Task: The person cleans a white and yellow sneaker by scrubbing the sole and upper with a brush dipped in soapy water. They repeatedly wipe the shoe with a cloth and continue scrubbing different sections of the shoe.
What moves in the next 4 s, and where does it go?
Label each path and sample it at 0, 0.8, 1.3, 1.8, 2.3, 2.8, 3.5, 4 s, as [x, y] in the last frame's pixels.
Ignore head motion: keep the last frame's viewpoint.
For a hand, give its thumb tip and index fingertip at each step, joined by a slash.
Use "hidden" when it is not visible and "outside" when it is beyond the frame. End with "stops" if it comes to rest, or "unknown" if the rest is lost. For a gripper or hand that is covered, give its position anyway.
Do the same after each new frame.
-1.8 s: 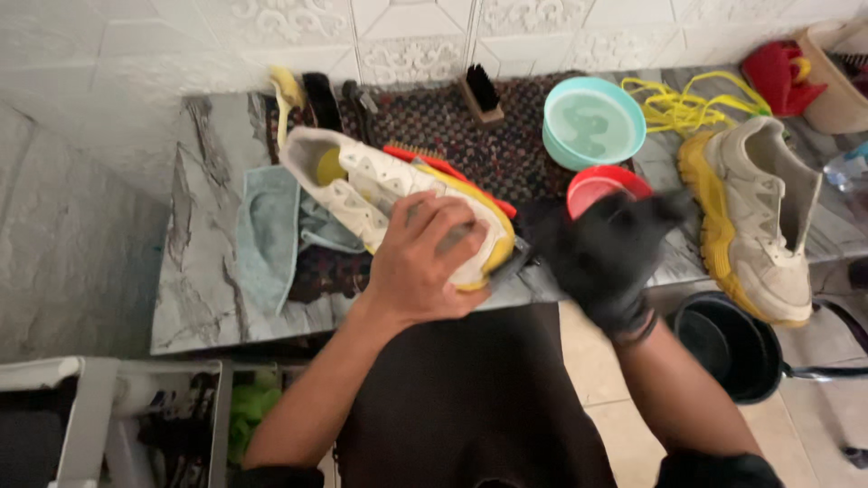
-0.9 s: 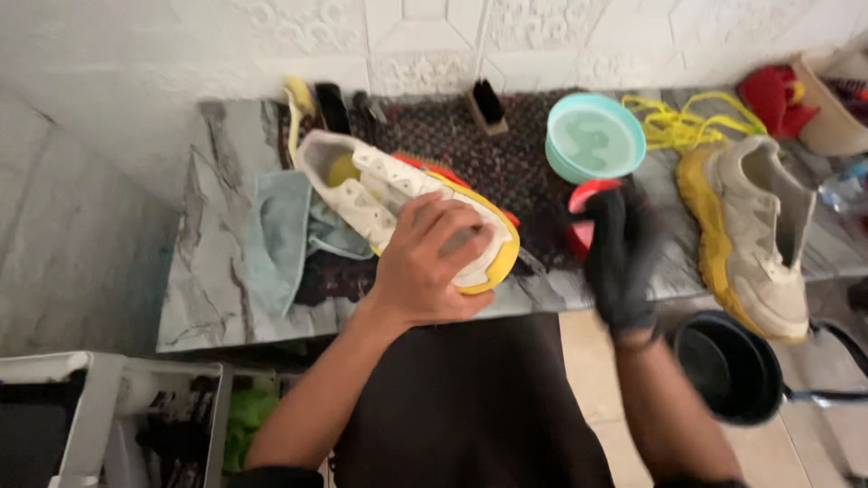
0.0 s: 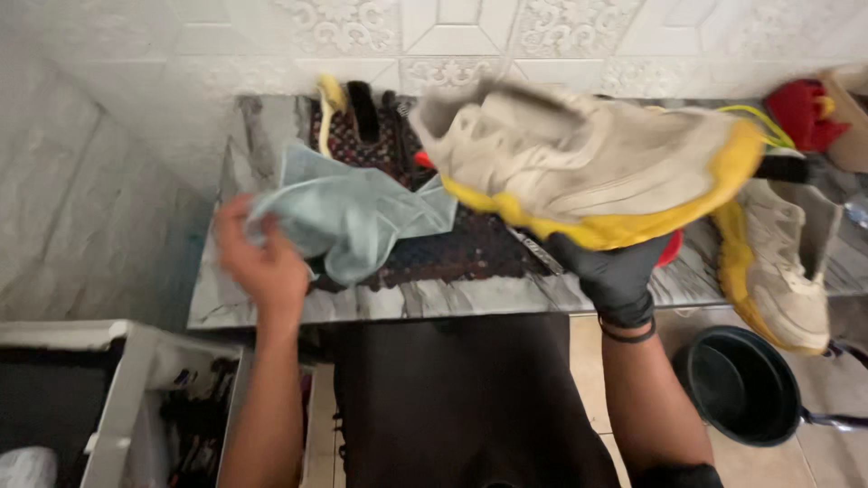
white and yellow sneaker: [583, 163] [529, 173] [489, 180] [489, 199] [430, 201] [414, 213] [419, 223] [408, 236]
light blue cloth: [346, 210] [495, 282] [368, 260] [339, 240] stops
small black scrubbing brush: [780, 168] [666, 159] [591, 153] [615, 198] [627, 153] [632, 173] [636, 235] [569, 262]
left hand: [276, 233]/[262, 215] [539, 205]/[546, 172] [283, 228]/[286, 198] [493, 313]/[461, 186] [443, 238]/[485, 202] [445, 250]/[473, 220] [442, 263]/[473, 234] [443, 289]/[471, 269]
right hand: [631, 189]/[565, 179] [540, 209]/[562, 172] [461, 235]/[524, 161] [470, 273]/[526, 173] [640, 188]/[639, 182] [656, 194]/[650, 174] [658, 264]/[649, 245] [575, 238]/[585, 253]

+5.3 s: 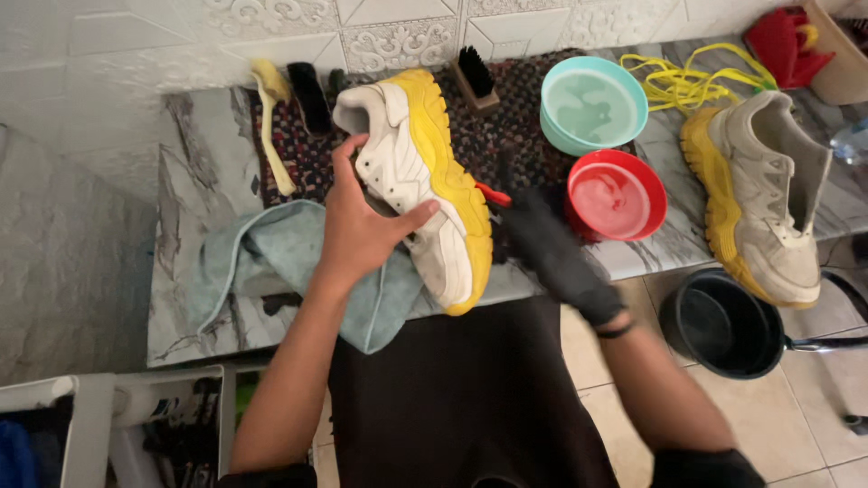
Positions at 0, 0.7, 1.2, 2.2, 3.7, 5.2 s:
small black scrubbing brush: [507, 183] [642, 148] [637, 192] [504, 275] [512, 249] [500, 254]
left hand: [439, 216]/[366, 142] [444, 209]/[379, 158] [464, 205]/[402, 145] stops
right hand: [505, 227]/[506, 193] [666, 179]/[660, 159] [671, 224]/[656, 201] [491, 257]/[514, 251] [507, 221]/[526, 220] [493, 215]/[517, 219]

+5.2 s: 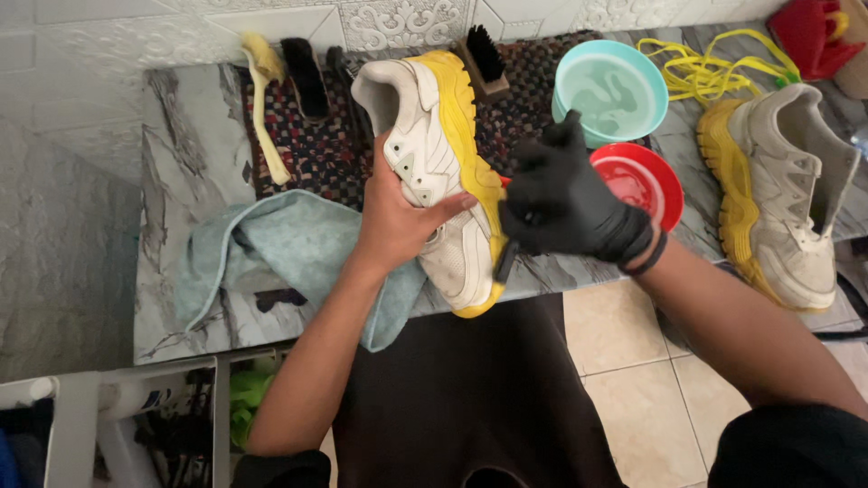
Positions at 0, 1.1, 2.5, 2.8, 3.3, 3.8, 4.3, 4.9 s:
small black scrubbing brush: [510, 255] [501, 286] [539, 264] [540, 262] [532, 263] [517, 278] [508, 290] [533, 249]
left hand: [476, 203]/[409, 133] [466, 207]/[400, 137] [458, 209]/[390, 141] [453, 207]/[385, 142] stops
right hand: [504, 212]/[530, 218] [502, 237]/[528, 253] [561, 241]/[568, 271] [559, 235]/[563, 261] [557, 239]/[555, 276] [540, 245]/[547, 282] [544, 244]/[549, 280] [590, 205]/[594, 231]

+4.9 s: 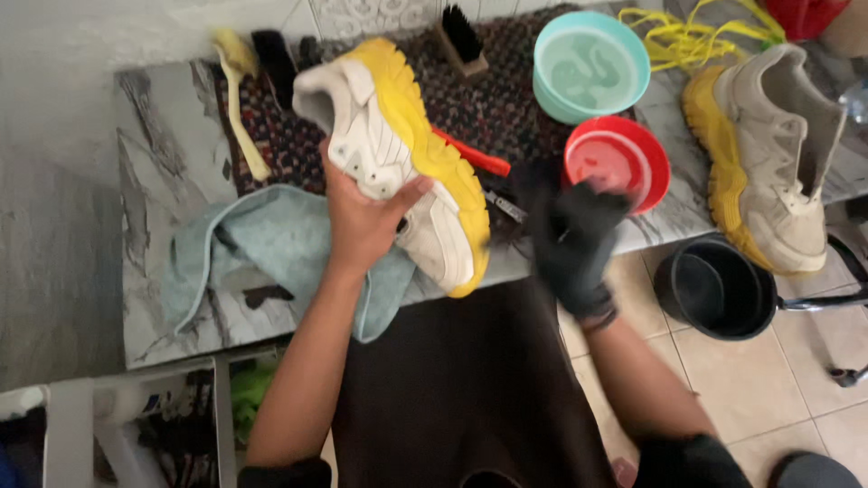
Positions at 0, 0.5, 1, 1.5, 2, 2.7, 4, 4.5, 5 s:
white and yellow sneaker: [400, 164] [397, 166] [400, 164] [407, 168] [433, 172] [452, 166] [432, 167] stops
small black scrubbing brush: [518, 232] [622, 68] [622, 161] [574, 188] [494, 222] [508, 208] [508, 218] [513, 211] [505, 191]
left hand: [436, 191]/[360, 136] [422, 191]/[355, 136] [426, 202]/[359, 136] [431, 219]/[374, 146] [460, 222]/[406, 138] [482, 202]/[438, 126] [457, 196]/[405, 117] [450, 202]/[403, 123] [447, 205]/[403, 126]
right hand: [573, 183]/[578, 209] [655, 103]/[641, 79] [666, 179]/[645, 161] [607, 180]/[601, 178] [486, 179]/[526, 189] [514, 167]/[548, 181] [522, 180]/[546, 195] [524, 177]/[547, 202] [508, 165]/[526, 182]

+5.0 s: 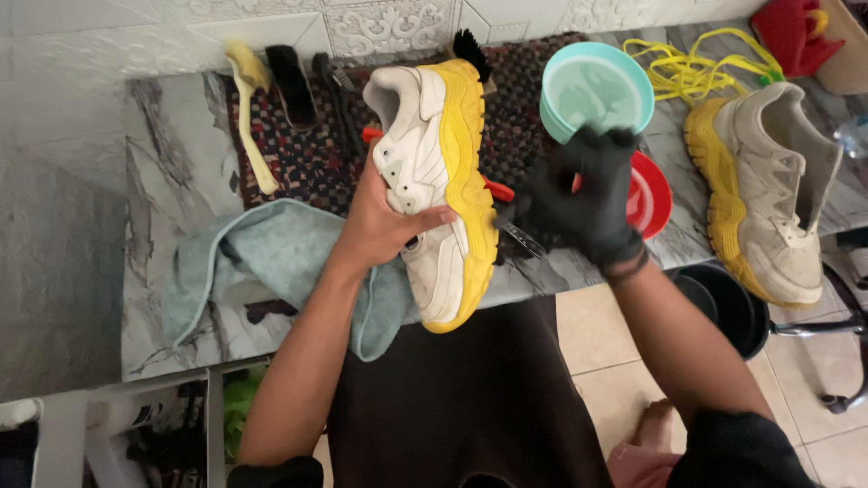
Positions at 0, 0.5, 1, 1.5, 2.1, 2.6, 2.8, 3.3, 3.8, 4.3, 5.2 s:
white and yellow sneaker: [437, 190] [434, 189] [434, 191] [435, 191] [459, 193] [442, 192] [446, 190] [437, 192] [436, 190] [438, 193] [432, 183]
small black scrubbing brush: [513, 213] [510, 206] [504, 211] [530, 189] [636, 124] [636, 182] [555, 216] [479, 234] [488, 220] [480, 228] [488, 172]
left hand: [454, 226]/[413, 146] [453, 227]/[411, 142] [449, 229]/[411, 137] [452, 228]/[416, 140] [467, 183]/[417, 205] [449, 203]/[437, 167] [450, 210]/[434, 170] [456, 197]/[442, 166] [453, 201]/[438, 163] [458, 201]/[442, 159] [451, 192]/[437, 163]
right hand: [516, 188]/[534, 205] [508, 169]/[539, 185] [507, 172]/[530, 183] [552, 148]/[564, 161] [671, 157]/[662, 142] [673, 214]/[658, 192] [584, 190]/[593, 207] [496, 174]/[531, 194] [493, 184]/[530, 197] [487, 225]/[522, 230] [493, 188]/[521, 222]

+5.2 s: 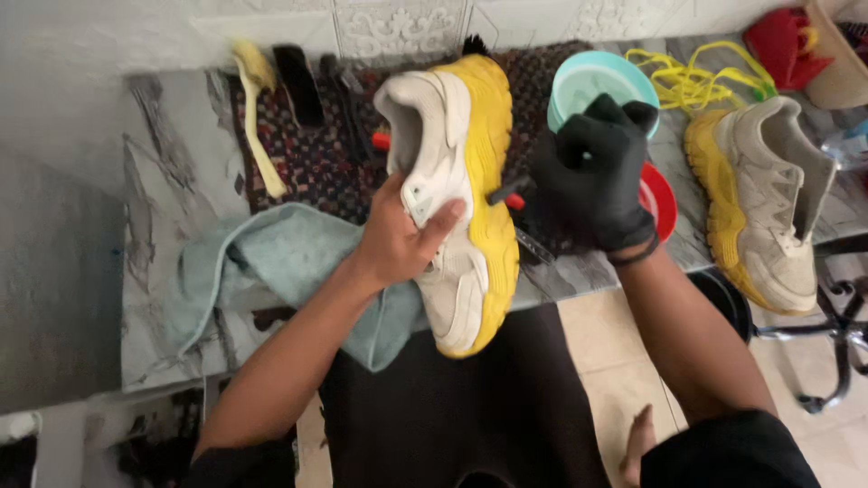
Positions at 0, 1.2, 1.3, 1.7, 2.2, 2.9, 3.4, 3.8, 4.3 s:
white and yellow sneaker: [458, 201] [463, 209] [463, 214] [463, 206] [468, 210] [463, 212] [466, 217] [471, 215] [474, 219]
small black scrubbing brush: [513, 190] [505, 217] [519, 190] [510, 218] [510, 196] [511, 216] [621, 130] [636, 215] [558, 212]
left hand: [478, 210]/[463, 180] [478, 221]/[463, 206] [477, 223]/[462, 208] [480, 218]/[466, 203] [477, 222]/[467, 202] [467, 225]/[450, 205] [466, 235]/[445, 210] [454, 232]/[444, 181] [460, 232]/[453, 219]
right hand: [517, 206]/[545, 240] [530, 174]/[553, 200] [549, 162]/[570, 188] [531, 182]/[545, 203] [531, 156]/[554, 179] [542, 170]/[558, 185] [653, 155]/[641, 146] [665, 236]/[657, 218] [584, 169]/[606, 181]

